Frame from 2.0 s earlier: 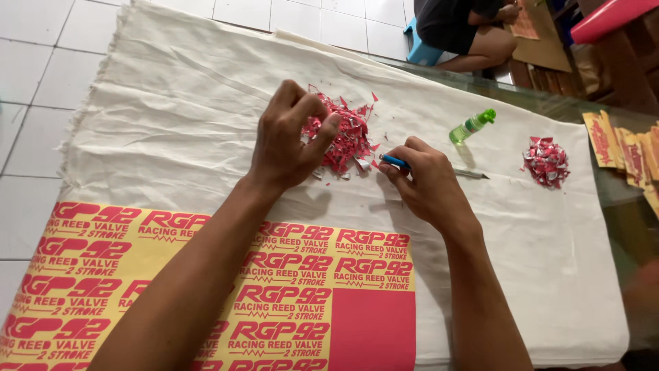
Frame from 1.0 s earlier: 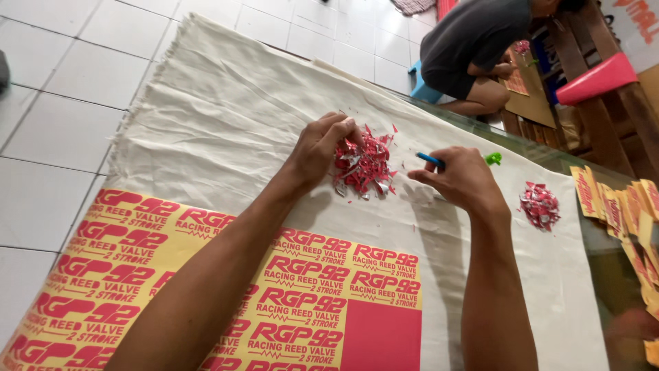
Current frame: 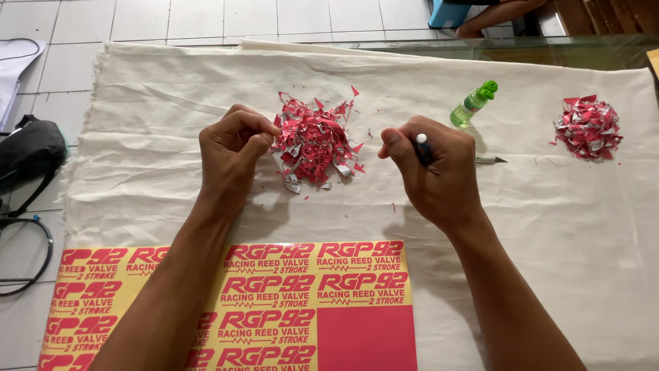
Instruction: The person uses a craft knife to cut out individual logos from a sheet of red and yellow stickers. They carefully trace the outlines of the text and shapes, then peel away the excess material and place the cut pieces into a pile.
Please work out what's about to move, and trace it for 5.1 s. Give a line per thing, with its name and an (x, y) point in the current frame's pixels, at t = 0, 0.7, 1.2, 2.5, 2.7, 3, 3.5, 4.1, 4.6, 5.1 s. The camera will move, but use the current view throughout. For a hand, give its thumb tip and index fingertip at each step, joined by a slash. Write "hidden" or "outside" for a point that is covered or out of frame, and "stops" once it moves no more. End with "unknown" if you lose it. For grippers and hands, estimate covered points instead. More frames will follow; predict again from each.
blue craft knife: (424, 151) (415, 158) (418, 158) (421, 154) (440, 147) (466, 146) (434, 132) (430, 138) (431, 139) (438, 140)
left hand: (275, 136)/(278, 133) (277, 142)/(276, 145) (279, 144)/(285, 140) (286, 121)/(283, 125) (288, 122)/(279, 125) (279, 118)/(267, 131) (216, 156)/(199, 131) outside/(384, 286) outside/(406, 288) outside/(362, 337)
right hand: (387, 125)/(381, 154) (377, 133)/(380, 161) (380, 131)/(387, 160) (386, 130)/(395, 156) (415, 121)/(399, 150) (476, 110)/(427, 140) (402, 124)/(414, 123) (405, 125)/(416, 123) (404, 124)/(416, 124) (413, 124)/(423, 124)

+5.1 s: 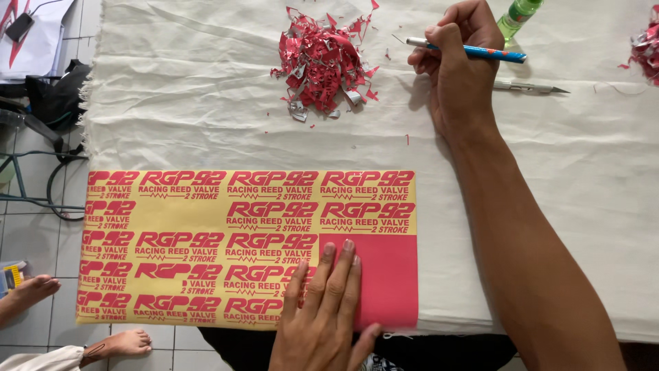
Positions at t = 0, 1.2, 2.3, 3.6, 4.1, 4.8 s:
blue craft knife: (461, 48) (458, 56) (524, 47) (489, 77) (355, 239) (530, 107)
small green bottle: (519, 12) (519, 12) hidden (457, 37) (284, 262) (284, 133)
red and yellow sticker sheet: (247, 247) (246, 247) (230, 252) (205, 246) stops
left hand: (383, 320)/(359, 259) (414, 307)/(384, 222) (426, 341)/(400, 239) (373, 346)/(337, 270) (289, 284)/(262, 249) (260, 113)/(271, 97)
right hand: (431, 29)/(444, 29) (429, 35)/(442, 35) (480, 11)/(497, 5) (425, 63)/(447, 44) (294, 259)/(310, 247) (493, 57)/(479, 76)

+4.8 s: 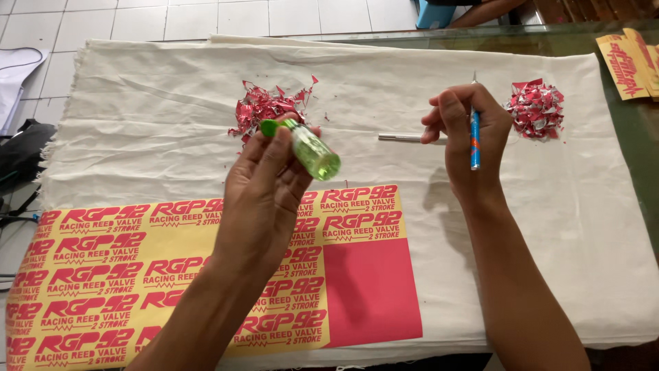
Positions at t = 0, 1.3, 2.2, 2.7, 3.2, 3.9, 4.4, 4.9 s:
blue craft knife: (475, 124) (514, 117) (384, 213) (402, 197) (398, 195) stops
small green bottle: (305, 147) (489, 100) (501, 76) stops
red and yellow sticker sheet: (211, 270) (211, 270) (225, 281) (238, 283) (243, 277) (243, 283) (244, 278) (243, 284)
left hand: (284, 135)/(289, 126) (373, 311)/(343, 251) (420, 350)/(376, 271) (397, 330)/(332, 271) (454, 330)/(366, 267) (441, 307)/(399, 260) (453, 312)/(407, 249) (434, 313)/(366, 260)
right hand: (444, 92)/(437, 108) (474, 110)/(492, 102) (352, 218)/(363, 210) (369, 222)/(381, 197) stops

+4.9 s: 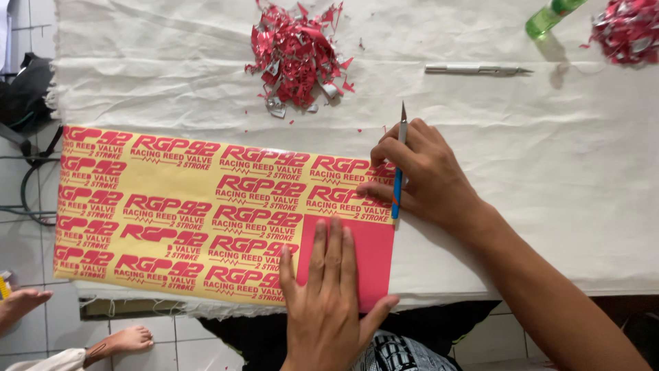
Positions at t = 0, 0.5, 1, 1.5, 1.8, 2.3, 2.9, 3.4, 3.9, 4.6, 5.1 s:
blue craft knife: (399, 165) (406, 167) (415, 168) (494, 265) (470, 272) (468, 228) (467, 223) (464, 227) (463, 230) (470, 234) (495, 238)
red and yellow sticker sheet: (224, 216) (230, 215) (228, 213) (211, 210) (221, 208) stops
left hand: (401, 294)/(346, 229) (373, 306)/(328, 238) (381, 346)/(388, 312) (368, 305)/(387, 238) (367, 303)/(394, 237) (368, 291)/(377, 241) (371, 284)/(378, 241) (371, 284)/(380, 242) (376, 276)/(390, 245) (375, 268)/(397, 210) (375, 266)/(385, 224)
right hand: (357, 192)/(379, 162) (360, 190)/(386, 163) (365, 181)/(399, 161) (472, 245)/(467, 237) (432, 245)/(445, 241) (430, 222)/(437, 227) (429, 219)/(436, 224) (424, 222)/(430, 228) (422, 225)/(426, 230) (429, 230)/(433, 232) (458, 231)/(464, 231)

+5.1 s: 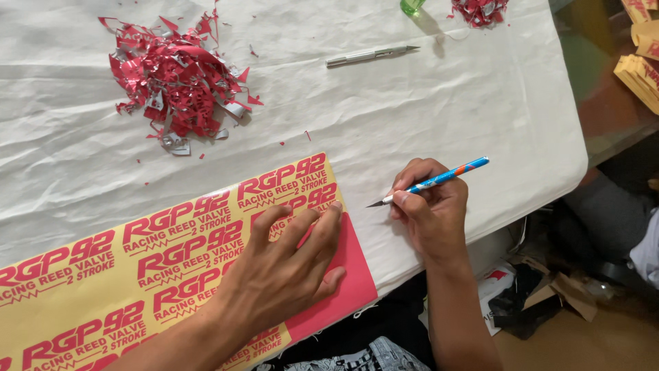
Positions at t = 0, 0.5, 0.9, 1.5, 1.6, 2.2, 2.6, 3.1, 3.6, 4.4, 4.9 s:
blue craft knife: (428, 183) (422, 187) (418, 186) (401, 215) (384, 217) (370, 219) stops
left hand: (345, 267)/(333, 223) (351, 264)/(335, 228) (350, 258)/(328, 237) (320, 237)/(316, 240) (320, 233)/(313, 242) (309, 228)/(306, 237) (304, 236)/(293, 242) (283, 237)/(287, 245) (289, 243)/(294, 243) (283, 241)/(281, 248) (279, 240)/(270, 253)
right hand: (397, 193)/(402, 191) (386, 195)/(390, 198) (382, 196)/(387, 196) (376, 198)/(361, 194) (351, 212)/(353, 204) (334, 220)/(341, 207) (333, 220)/(337, 209) (332, 221)/(338, 208) (331, 222)/(336, 208) (332, 221)/(335, 207) (326, 222)/(333, 209)

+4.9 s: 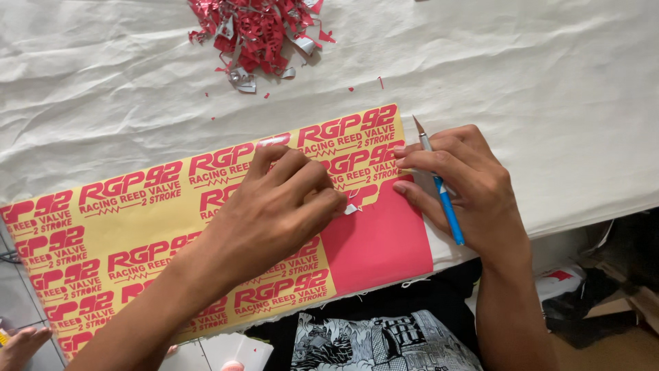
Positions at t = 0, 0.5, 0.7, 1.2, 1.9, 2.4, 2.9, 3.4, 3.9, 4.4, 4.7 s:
blue craft knife: (439, 182) (437, 182) (437, 182) (435, 181) (435, 181) (435, 180) (439, 237) (426, 218) stops
left hand: (339, 192)/(328, 205) (332, 193)/(327, 203) (327, 193)/(323, 205) (317, 191)/(306, 208) (321, 225)/(305, 229) (316, 222)/(299, 231) (313, 209)/(292, 218) (310, 226)/(284, 217) (310, 229)/(283, 219) (302, 223)/(283, 215) (305, 227)/(285, 227)
right hand: (392, 181)/(402, 166) (390, 180)/(401, 166) (390, 181)/(401, 165) (387, 180)/(400, 164) (385, 182)/(397, 163) (384, 182)/(399, 165) (488, 223)/(398, 226) (373, 204)/(389, 213) (373, 204)/(380, 212) (371, 217)/(383, 220) (375, 213)/(387, 214)

